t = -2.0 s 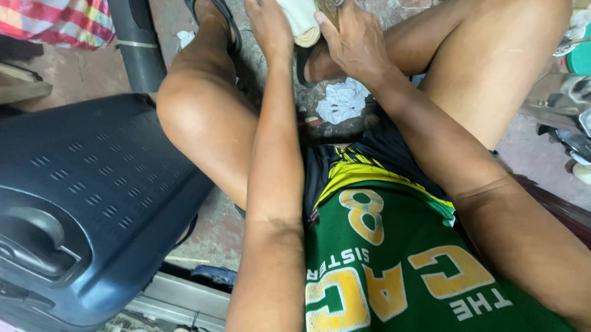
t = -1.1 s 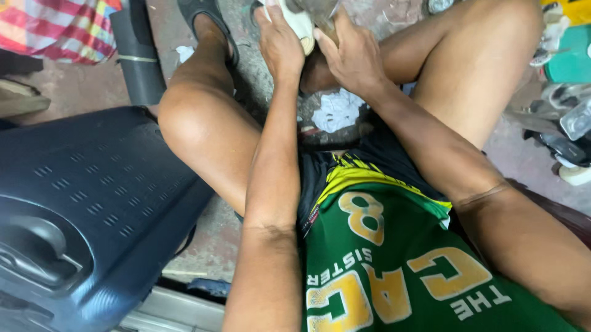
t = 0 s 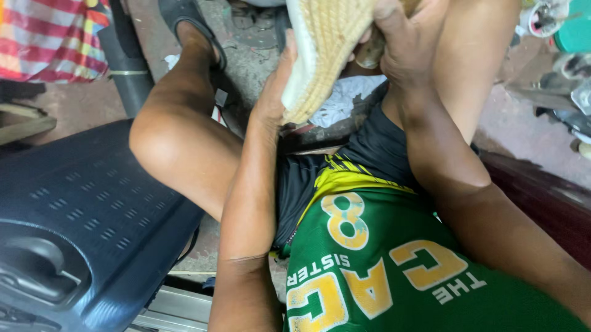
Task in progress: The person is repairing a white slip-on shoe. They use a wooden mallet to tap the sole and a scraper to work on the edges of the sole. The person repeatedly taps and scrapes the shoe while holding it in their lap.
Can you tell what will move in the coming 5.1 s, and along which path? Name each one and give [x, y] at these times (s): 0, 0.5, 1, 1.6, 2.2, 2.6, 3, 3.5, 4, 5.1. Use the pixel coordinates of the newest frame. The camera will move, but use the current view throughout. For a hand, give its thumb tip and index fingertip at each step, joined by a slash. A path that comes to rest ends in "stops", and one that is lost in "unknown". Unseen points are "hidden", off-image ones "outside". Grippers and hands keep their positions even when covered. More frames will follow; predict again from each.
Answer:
white wedge sandal with woven sole: [323, 44] [332, 38] [317, 37] [308, 63] [299, 57] [308, 74] [322, 62] [317, 64] [311, 63] [306, 61]
wooden-handled hammer: [380, 37] [391, 33] [390, 11] [359, 18] [350, 16] [368, 30] [386, 28] [379, 28] [349, 37] [342, 41]
left hand: [284, 36]/[330, 32] [298, 29]/[312, 5] [290, 38]/outside [246, 23]/[234, 2] [263, 49]/outside [284, 90]/[272, 23] [282, 65]/[277, 49] [288, 58]/[273, 33] [269, 53]/[248, 26] [240, 58]/[218, 26]
right hand: outside/[375, 13] outside [357, 21]/outside [338, 22]/outside [331, 25]/outside [330, 63]/[332, 31] [353, 51]/[359, 14] [342, 43]/[352, 19] [332, 20]/[324, 3] [337, 7]/[328, 7]

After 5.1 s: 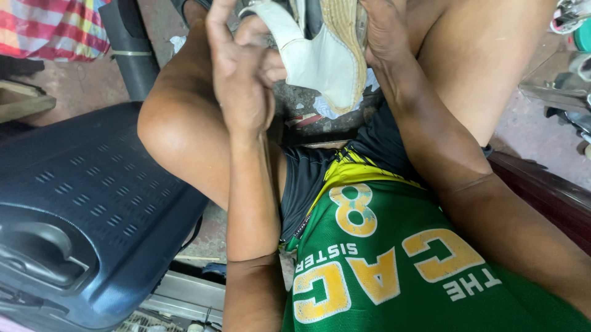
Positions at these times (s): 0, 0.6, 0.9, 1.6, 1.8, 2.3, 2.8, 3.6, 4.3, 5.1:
white wedge sandal with woven sole: [325, 46] [317, 42] [327, 42] [318, 45] [315, 48] [286, 32] [301, 13] [292, 22] [281, 21] [284, 60]
wooden-handled hammer: [363, 26] [360, 20] hidden hidden hidden hidden hidden outside outside outside
left hand: [258, 40]/[234, 4] [265, 30]/[254, 12] [268, 37]/outside [279, 34]/[271, 19] [276, 35]/[299, 25] [253, 2]/outside outside [262, 8]/[285, 3] [257, 4]/[287, 3] [233, 38]/[308, 34]
right hand: outside outside outside outside outside outside [341, 11]/[359, 21] [319, 12]/[327, 7] [392, 3]/[386, 6] [370, 11]/[391, 2]

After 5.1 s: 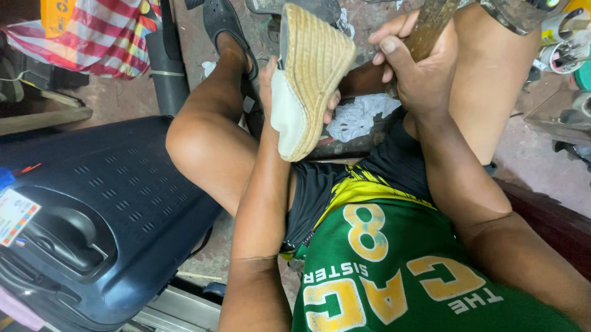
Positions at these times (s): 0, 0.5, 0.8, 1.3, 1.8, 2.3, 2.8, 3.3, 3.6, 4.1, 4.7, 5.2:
white wedge sandal with woven sole: [309, 76] [305, 55] [305, 53] [300, 63] [303, 45] [309, 49] [328, 22] [348, 36] [339, 34] [319, 30] [308, 37] [312, 46]
wooden-handled hammer: [432, 20] [406, 16] [477, 26] [429, 7] [398, 14] [405, 18] [410, 22] [397, 32] [388, 39] [373, 51] [387, 51] [390, 39]
left hand: [267, 53]/[332, 55] [281, 33]/[316, 48] [280, 31]/[313, 42] [265, 39]/[315, 34] [276, 24]/[310, 29] [291, 33]/[304, 25] [340, 49]/outside [351, 64]/[339, 34] [369, 91]/[383, 63] [334, 35]/[303, 23] [306, 50]/[301, 33] [325, 58]/[307, 30]
right hand: [390, 37]/[408, 30] [406, 24]/[385, 35] [436, 49]/[408, 37] [427, 9]/[409, 24] [402, 21]/[383, 27] [372, 22]/[364, 23] [369, 28]/[397, 12] [370, 19]/[383, 14] [389, 15]/[393, 14] [390, 13]/outside [391, 10]/[376, 18] [348, 46]/[369, 21]

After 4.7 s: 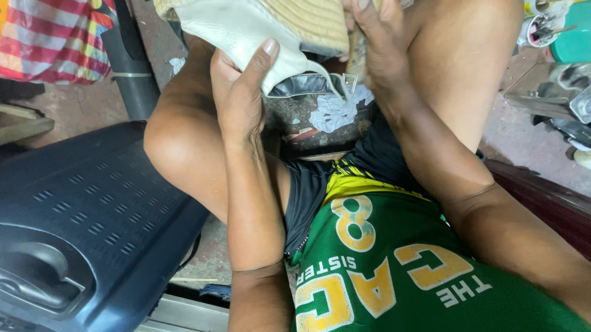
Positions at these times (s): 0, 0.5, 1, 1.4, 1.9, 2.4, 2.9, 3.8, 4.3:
white wedge sandal with woven sole: [272, 30] [277, 39] [290, 45] [292, 42] [287, 40] [352, 22] [312, 37] [301, 45] [313, 35]
wooden-handled hammer: [360, 37] [361, 25] [355, 32] [340, 63] [341, 65] [362, 61] [344, 69] [339, 76] [339, 72]
left hand: [271, 44]/[264, 26] [293, 52]/[270, 22] [287, 37]/[272, 20] [263, 34]/[268, 27] [256, 30]/[242, 16] [231, 29]/[229, 15] [241, 24]/[243, 13] [244, 18]/[247, 21] [311, 39]/[275, 9]
right hand: outside/[344, 1] [316, 36]/[337, 6] [318, 33]/[323, 23] [327, 16]/[316, 22] [313, 24]/[311, 24] [348, 0]/[303, 42] outside/[292, 38] [338, 9]/[288, 52] [346, 15]/[311, 40]

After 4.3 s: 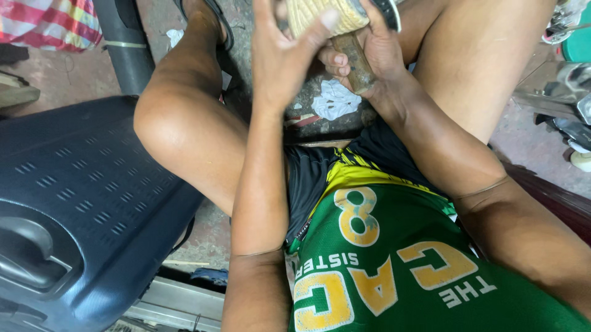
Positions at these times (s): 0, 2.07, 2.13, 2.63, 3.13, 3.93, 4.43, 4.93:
white wedge sandal with woven sole: [328, 14] [311, 14] [308, 12] [306, 16] [306, 16] outside outside outside
wooden-handled hammer: [351, 57] hidden hidden hidden hidden [398, 11] [414, 0] outside
left hand: [328, 16]/outside [297, 5]/outside [298, 5]/outside [292, 6]/[291, 6] [308, 15]/[271, 1] [327, 15]/outside [330, 29]/outside [287, 28]/outside
right hand: outside/[324, 20] outside/[360, 8] outside/[356, 7] [363, 8]/outside unknown

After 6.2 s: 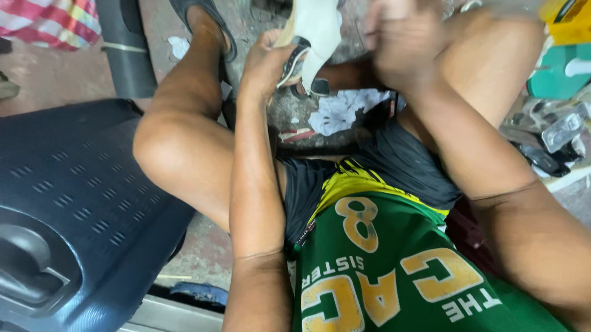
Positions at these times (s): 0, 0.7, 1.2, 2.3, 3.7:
white wedge sandal with woven sole: [312, 30] [301, 21] [319, 35] [307, 32] [312, 40]
wooden-handled hammer: hidden [386, 30] [391, 21] [361, 53] [366, 62]
left hand: [295, 44]/[294, 38] [283, 11]/[314, 23] [292, 33]/[342, 46] [280, 13]/[278, 1] [257, 14]/outside
right hand: outside/[360, 12] outside/[372, 11] [378, 8]/outside [357, 12]/[353, 7] [357, 24]/[348, 19]

